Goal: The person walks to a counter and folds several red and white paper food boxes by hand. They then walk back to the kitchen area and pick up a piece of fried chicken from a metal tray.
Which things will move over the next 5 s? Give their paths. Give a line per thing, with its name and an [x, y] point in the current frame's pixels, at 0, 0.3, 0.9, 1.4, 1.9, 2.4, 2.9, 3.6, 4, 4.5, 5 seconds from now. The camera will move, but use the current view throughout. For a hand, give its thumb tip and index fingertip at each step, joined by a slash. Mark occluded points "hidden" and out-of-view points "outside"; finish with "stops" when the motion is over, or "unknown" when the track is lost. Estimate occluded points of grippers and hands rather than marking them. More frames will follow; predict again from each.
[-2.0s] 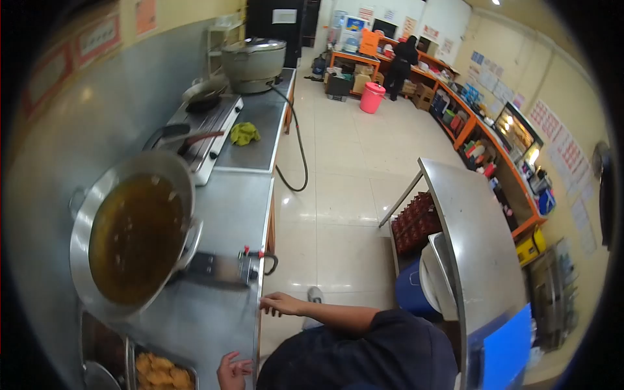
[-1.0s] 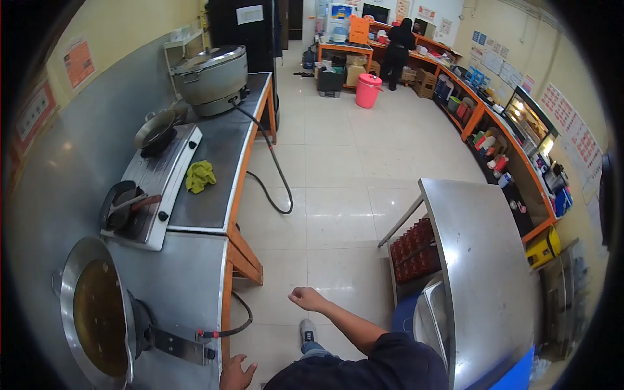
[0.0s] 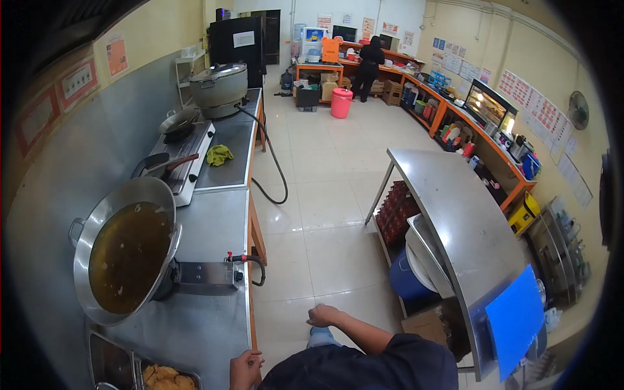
left hand: [259, 360]/[258, 353] [259, 350]/[263, 343] [253, 355]/[256, 342] [252, 355]/[251, 344] [261, 349]/[254, 341] [269, 321]/[271, 316] [308, 227]/[302, 226] [280, 229]/[280, 232] [314, 149]/[313, 150] [309, 181]/[307, 185] [326, 139]/[324, 141]
right hand: [308, 322]/[315, 319] [314, 319]/[320, 316] [313, 320]/[320, 318] [310, 320]/[317, 317] [313, 315]/[320, 314] [373, 332]/[375, 334] [381, 255]/[384, 258] [371, 208]/[374, 211] [363, 159]/[363, 164] [375, 114]/[376, 117] [392, 156]/[395, 159]

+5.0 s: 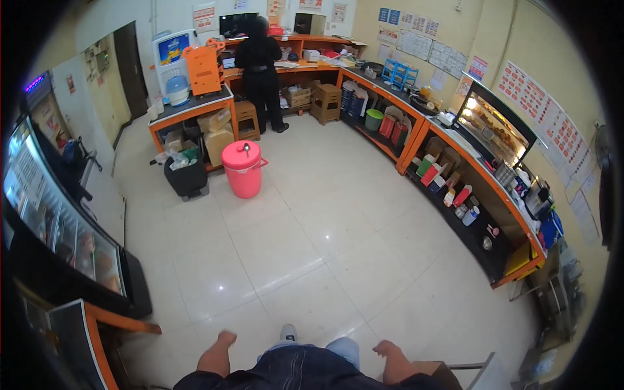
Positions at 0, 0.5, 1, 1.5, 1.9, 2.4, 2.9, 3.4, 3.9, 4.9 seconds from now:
left hand: [237, 337]/[235, 341] [312, 233]/[311, 236] [284, 260]/[281, 262] [289, 198]/[286, 202] [307, 147]/[306, 150] [295, 155]/[296, 157] [290, 129]/[290, 130] [293, 112]/[293, 114] [295, 123]/[297, 123] [295, 114]/[296, 116]
right hand: [371, 349]/[377, 353] [377, 323]/[381, 322] [408, 212]/[411, 216] [386, 206]/[385, 204] [375, 173]/[376, 176] [365, 120]/[366, 123] [346, 128]/[348, 131] [345, 117]/[347, 120] [322, 87]/[322, 89] [310, 84]/[312, 86]

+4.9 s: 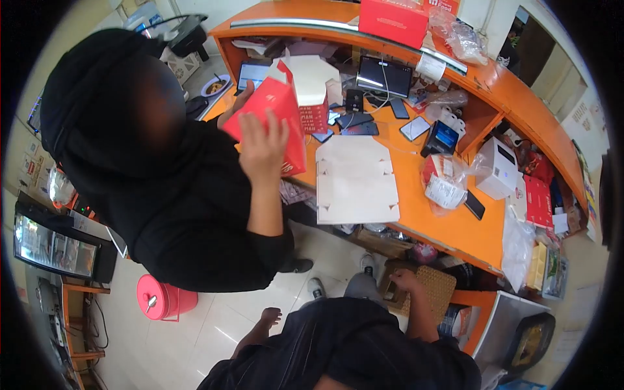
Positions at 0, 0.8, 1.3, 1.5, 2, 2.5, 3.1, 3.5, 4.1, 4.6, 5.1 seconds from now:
red and white paper food box: [357, 180] [357, 180] [357, 180] [357, 180] [357, 175] [367, 146] [366, 198] [366, 228] [372, 238] [366, 220] [343, 233]
left hand: [278, 310]/[281, 311] [371, 230]/[374, 209] [372, 217]/[372, 200] [393, 216]/[388, 197] [395, 212]/[391, 200] [381, 158]/[380, 162] [376, 211]/[364, 202] [376, 229]/[363, 222] [374, 240]/[361, 232] [341, 252]/[330, 246] [330, 266]/[318, 260]
right hand: [391, 277]/[396, 278] [396, 197]/[404, 194] [409, 218]/[410, 215] [412, 219]/[412, 217] [414, 221]/[414, 220] [398, 206]/[404, 171] [419, 206]/[415, 208] [406, 220]/[394, 192] [415, 241]/[405, 214] [408, 238]/[408, 226] [394, 250]/[394, 224]

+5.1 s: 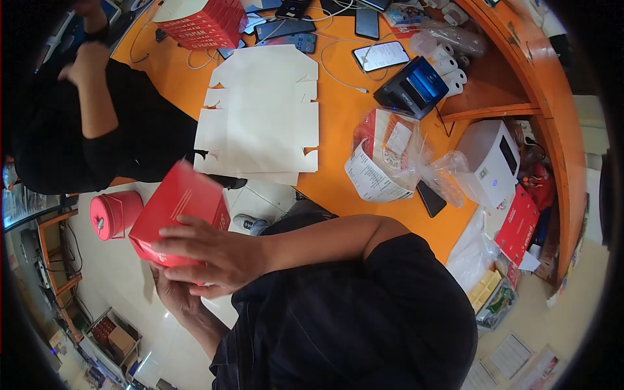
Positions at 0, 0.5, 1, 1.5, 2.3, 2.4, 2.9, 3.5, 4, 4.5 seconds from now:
red and white paper food box: [180, 219] [147, 239] [187, 240] [209, 241] [236, 212] [233, 207] [245, 189] [199, 177] outside outside
left hand: [156, 263]/[158, 245] [163, 274]/[142, 274] [193, 290]/[182, 269] [236, 288]/[194, 251] [214, 237]/[206, 220] [211, 230]/[203, 217] [228, 226]/[220, 213] [169, 209]/[172, 197] [183, 233]/[194, 220] [195, 251]/[204, 241]
right hand: [193, 291]/[171, 277] [191, 249]/[184, 188] [191, 243]/[186, 231] [217, 236]/[201, 208] [224, 228]/[218, 210] [224, 220]/[223, 197] [255, 203]/[271, 188] [256, 215]/[249, 215] [169, 9]/[166, 8] [187, 8]/[184, 6]

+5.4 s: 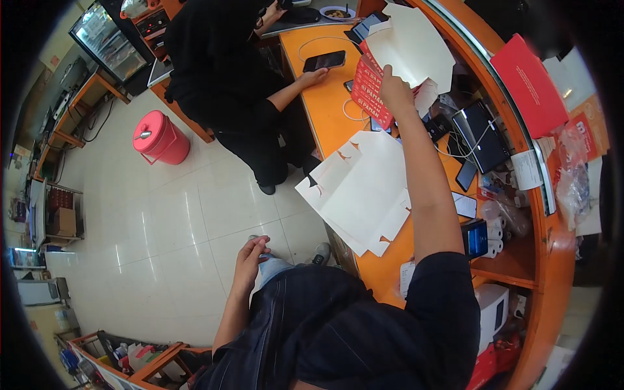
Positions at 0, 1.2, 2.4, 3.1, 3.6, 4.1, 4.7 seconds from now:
red and white paper food box: [361, 191] [371, 187] [385, 176] [330, 188] [322, 223] [306, 215] [297, 229]
left hand: [262, 241]/[268, 239] [352, 217]/[355, 216] [371, 203]/[377, 198] [344, 282]/[342, 214] [329, 244]/[320, 226] [304, 244]/[313, 226] [273, 250]/[294, 236]
right hand: [387, 82]/[391, 75] [369, 223]/[373, 219] [368, 244]/[381, 234] [364, 236]/[371, 215] [356, 261]/[347, 212] [327, 245]/[325, 231] [316, 272]/[307, 246]

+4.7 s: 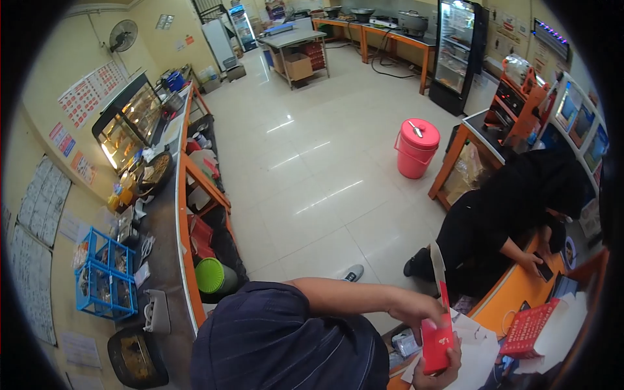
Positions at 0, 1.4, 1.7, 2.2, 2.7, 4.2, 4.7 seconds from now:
red and white paper food box: [438, 327] [445, 308] [460, 315] [462, 335] [466, 315] [475, 285] [569, 329]
left hand: [450, 325]/[449, 331] [448, 316]/[461, 307] [449, 289]/[448, 264] [437, 344]/[457, 341] [435, 302]/[463, 299] [471, 251]/[474, 252] [464, 237]/[461, 246]
right hand: [427, 357]/[452, 345] [441, 344]/[467, 348] [446, 357]/[462, 356] [457, 351]/[464, 342] [457, 316]/[467, 315] [434, 286]/[438, 288] [542, 343]/[547, 340]

